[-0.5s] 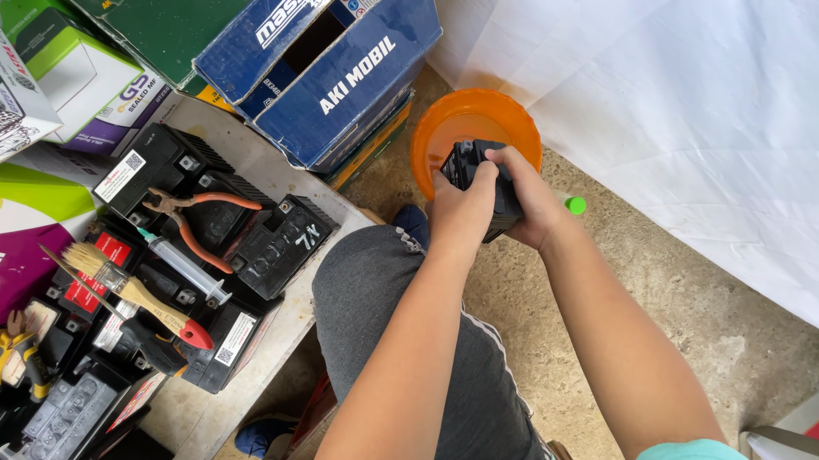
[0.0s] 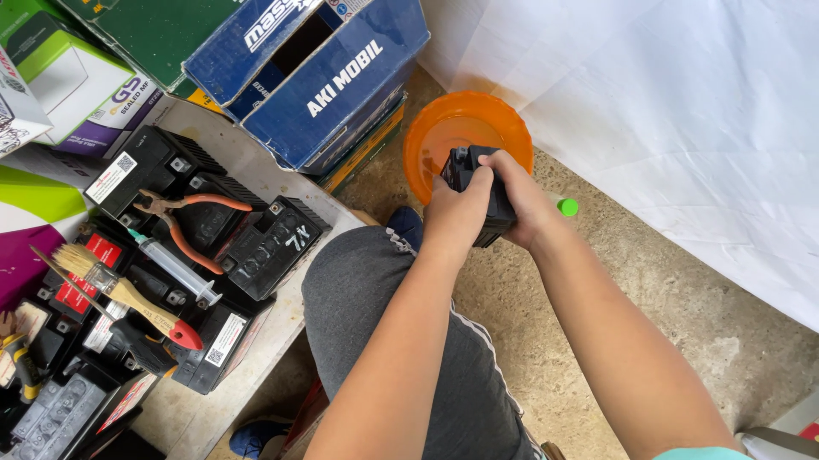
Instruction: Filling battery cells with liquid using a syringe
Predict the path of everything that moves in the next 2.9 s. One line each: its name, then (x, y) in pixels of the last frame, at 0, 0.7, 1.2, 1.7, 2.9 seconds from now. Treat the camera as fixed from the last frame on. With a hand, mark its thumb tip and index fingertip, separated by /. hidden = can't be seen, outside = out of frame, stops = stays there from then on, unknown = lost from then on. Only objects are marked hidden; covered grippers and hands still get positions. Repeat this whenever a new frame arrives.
small black motorcycle battery: (484, 192) (481, 181) (478, 180) (474, 186) (477, 176)
left hand: (486, 167)/(437, 176) (474, 161)/(428, 165) (482, 160)/(433, 167) (474, 166)/(426, 171) (471, 156)/(432, 155)

